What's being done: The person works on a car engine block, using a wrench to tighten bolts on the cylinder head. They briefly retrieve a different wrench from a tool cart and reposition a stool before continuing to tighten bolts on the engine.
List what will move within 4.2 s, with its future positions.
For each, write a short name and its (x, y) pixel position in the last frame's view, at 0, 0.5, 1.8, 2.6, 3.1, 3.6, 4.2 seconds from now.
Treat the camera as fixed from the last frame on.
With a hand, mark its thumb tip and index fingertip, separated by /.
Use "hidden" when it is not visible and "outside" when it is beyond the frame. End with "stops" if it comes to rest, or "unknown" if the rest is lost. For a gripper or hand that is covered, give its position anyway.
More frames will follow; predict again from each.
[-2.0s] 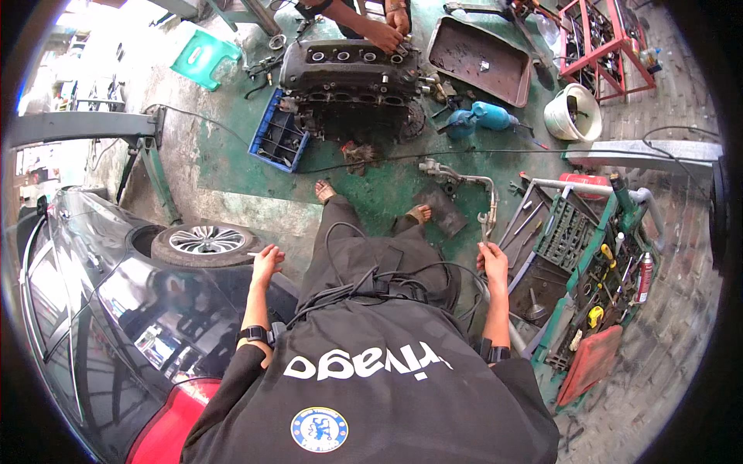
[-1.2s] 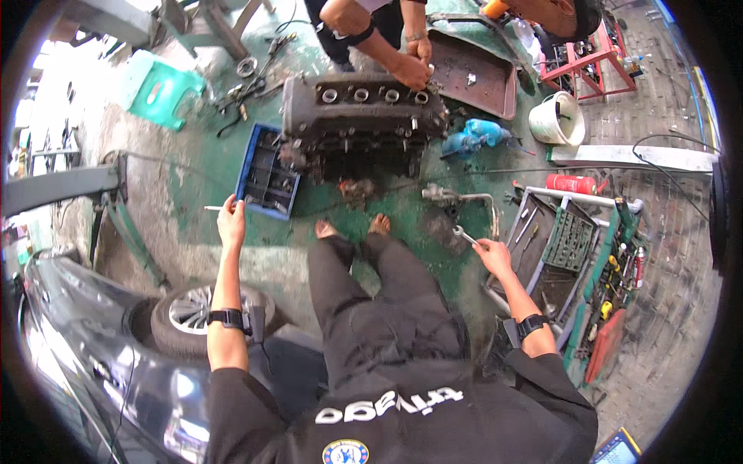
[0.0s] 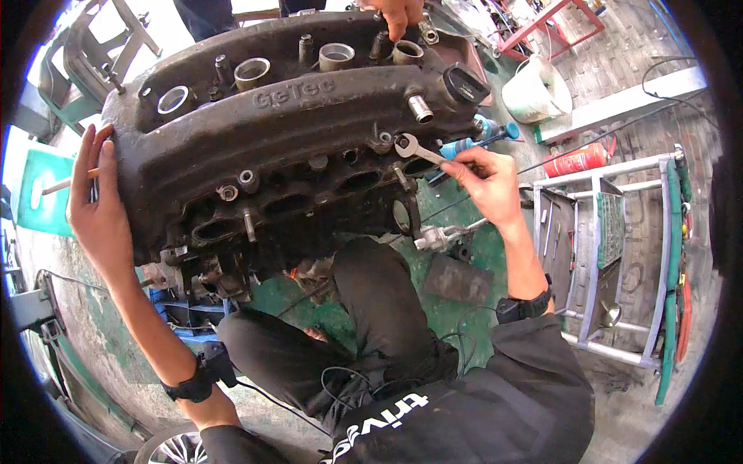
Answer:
white cigarette: (65, 183) (65, 181) hidden hidden hidden hidden (68, 400)
silver combination wrench: (427, 154) (414, 162) (388, 188) (679, 271) (677, 245) hidden hidden
silver combination wrench: hidden hidden hidden hidden hidden (700, 255) (652, 300)
left hand: (104, 148)/(92, 123) (108, 147)/(96, 121) (109, 146)/(96, 125) outside/(193, 454) outside outside (91, 393)/(84, 369)
right hand: (446, 167)/(453, 168) (425, 181)/(437, 190) (405, 217)/(403, 223) (673, 287)/(668, 289) (672, 262)/(676, 247) (700, 271)/(698, 272) (655, 327)/(642, 340)

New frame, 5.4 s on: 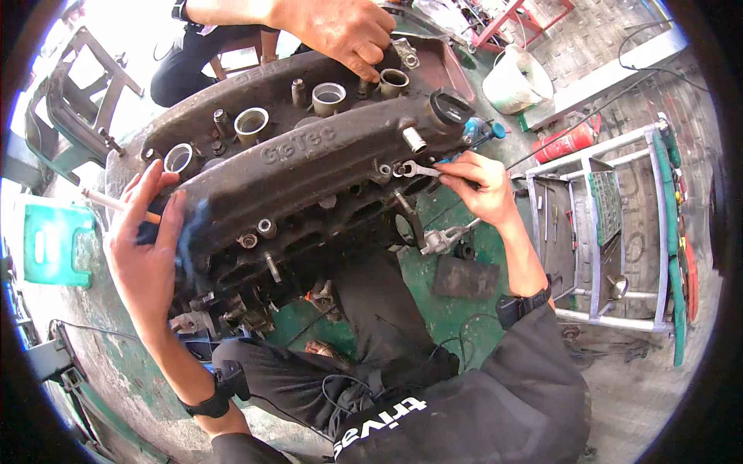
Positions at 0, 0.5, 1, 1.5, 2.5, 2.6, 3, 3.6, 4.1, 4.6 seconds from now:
silver combination wrench: (427, 172) (422, 166) (414, 168) (412, 176) (417, 162) (415, 162) (412, 166) (399, 183) (424, 265) (589, 334)
left hand: (175, 201)/(158, 161) (174, 190)/(158, 163) (173, 185)/(156, 161) (174, 186)/(157, 163) (173, 186)/(159, 163) (173, 186)/(157, 161) (170, 186)/(155, 164) (169, 187)/(154, 165) (165, 192)/(158, 175) (222, 389)/(219, 384)
right hand: (444, 178)/(440, 165) (440, 172)/(442, 164) (432, 177)/(436, 171) (423, 190)/(431, 193) (433, 170)/(432, 168) (433, 169)/(434, 168) (429, 172)/(430, 172) (404, 197)/(402, 211) (436, 284)/(438, 278) (592, 341)/(586, 350)

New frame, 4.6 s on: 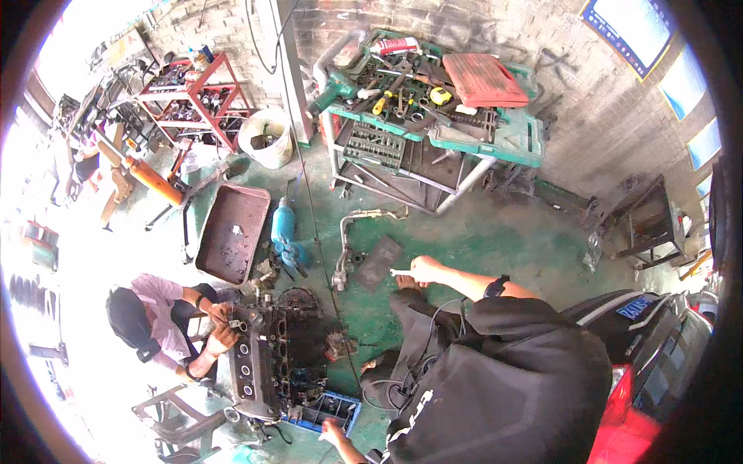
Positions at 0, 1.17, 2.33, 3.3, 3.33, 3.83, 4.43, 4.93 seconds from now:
silver combination wrench: (402, 273) (396, 139) (399, 124) (394, 129) (394, 130) (399, 116) (397, 109) hidden
left hand: (325, 419)/(328, 420) (360, 406)/(357, 413) (391, 400)/(390, 406) (398, 395)/(397, 401) (398, 394)/(397, 400) (409, 394)/(408, 399) (413, 399)/(418, 401) (368, 437)/(334, 451)
right hand: (409, 272)/(412, 278) (400, 147)/(399, 149) (401, 130)/(394, 133) (395, 143)/(388, 140) (395, 143)/(388, 140) (394, 135)/(391, 139) (391, 134)/(388, 140) (379, 187)/(378, 195)

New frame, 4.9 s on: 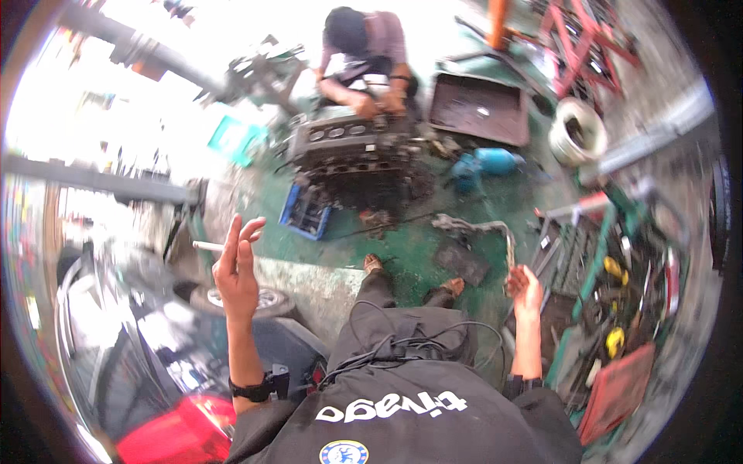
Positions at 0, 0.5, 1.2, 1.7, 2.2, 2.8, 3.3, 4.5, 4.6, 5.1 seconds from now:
white cigarette: (209, 246) (106, 283) (100, 235) (93, 186) (94, 149) hidden hidden (125, 178) stops
left hand: (244, 243)/(235, 213) (92, 323)/(84, 263) (87, 248)/(87, 224) (82, 196)/(81, 181) (86, 153)/(90, 138) (142, 158)/(144, 159) (154, 176)/(158, 177) (126, 174)/(123, 179) stops
right hand: (527, 267)/(519, 267) (432, 245)/(435, 253) (292, 200)/(297, 204) (232, 164)/(237, 166) (213, 140)/(217, 142) (190, 103)/(193, 104) (168, 114)/(171, 114) (126, 150)/(126, 152) (126, 152)/(125, 153) (128, 157)/(128, 155)

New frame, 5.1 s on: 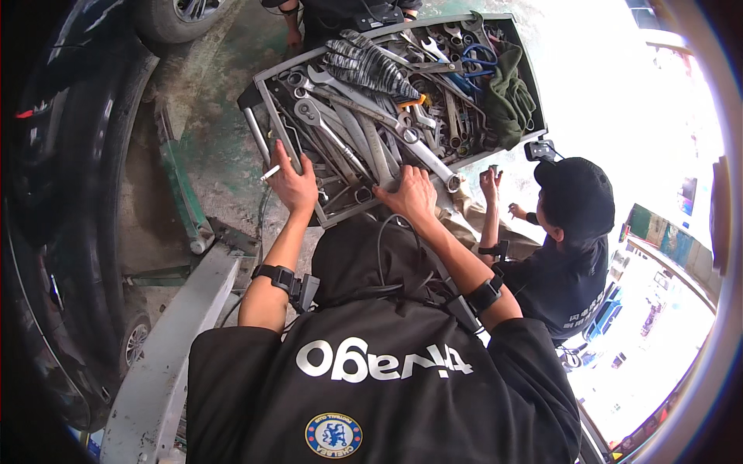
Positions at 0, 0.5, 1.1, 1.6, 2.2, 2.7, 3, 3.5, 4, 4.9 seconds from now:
white cigarette: (271, 173) (266, 174) (264, 172) (354, 121) (282, 149) (285, 138) (374, 118) (379, 121) (316, 146) (271, 172)
bunch of large steel wrenches: (381, 133) (386, 132) (392, 122) (401, 100) stops
left hand: (302, 154)/(276, 139) (296, 154)/(272, 140) (304, 151)/(276, 133) (371, 141)/(371, 121) (319, 160)/(309, 139) (327, 142)/(314, 126) (392, 140)/(402, 122) (381, 144)/(393, 137) (348, 157)/(345, 142) (312, 173)/(301, 161)
right hand: (379, 189)/(403, 173) (388, 180)/(404, 155) (416, 162)/(430, 139) (456, 134)/(475, 122) (410, 142)/(418, 141) (455, 132)/(455, 130) (487, 111)/(489, 109) (468, 151)/(470, 145) (397, 159)/(396, 147) (426, 136)/(433, 133)

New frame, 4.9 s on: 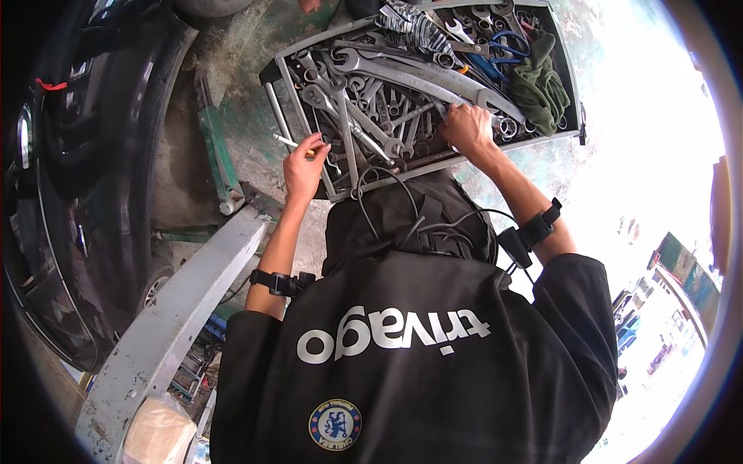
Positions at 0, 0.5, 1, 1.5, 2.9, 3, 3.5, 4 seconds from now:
white cigarette: (288, 143) (334, 122) (342, 134) (316, 143) (367, 362) (355, 370) (313, 387) (268, 418)
chrome ratchet handle: (346, 123) (343, 124) (329, 123) (321, 123) hidden hidden hidden hidden
slim steel wrench: hidden hidden hidden hidden (320, 331) (326, 345) (304, 371) (258, 405)
left hand: (328, 147)/(318, 134) (368, 138)/(366, 117) (363, 150)/(363, 138) (351, 155)/(347, 139) (359, 351)/(354, 341) (344, 363)/(338, 352) (306, 382)/(302, 376) (260, 411)/(260, 408)
right hand: (448, 120)/(457, 118) (423, 135)/(401, 108) (414, 130)/(392, 108) (383, 117)/(391, 112) (316, 317)/(313, 316) (320, 332)/(317, 330) (305, 366)/(306, 362) (256, 405)/(257, 399)

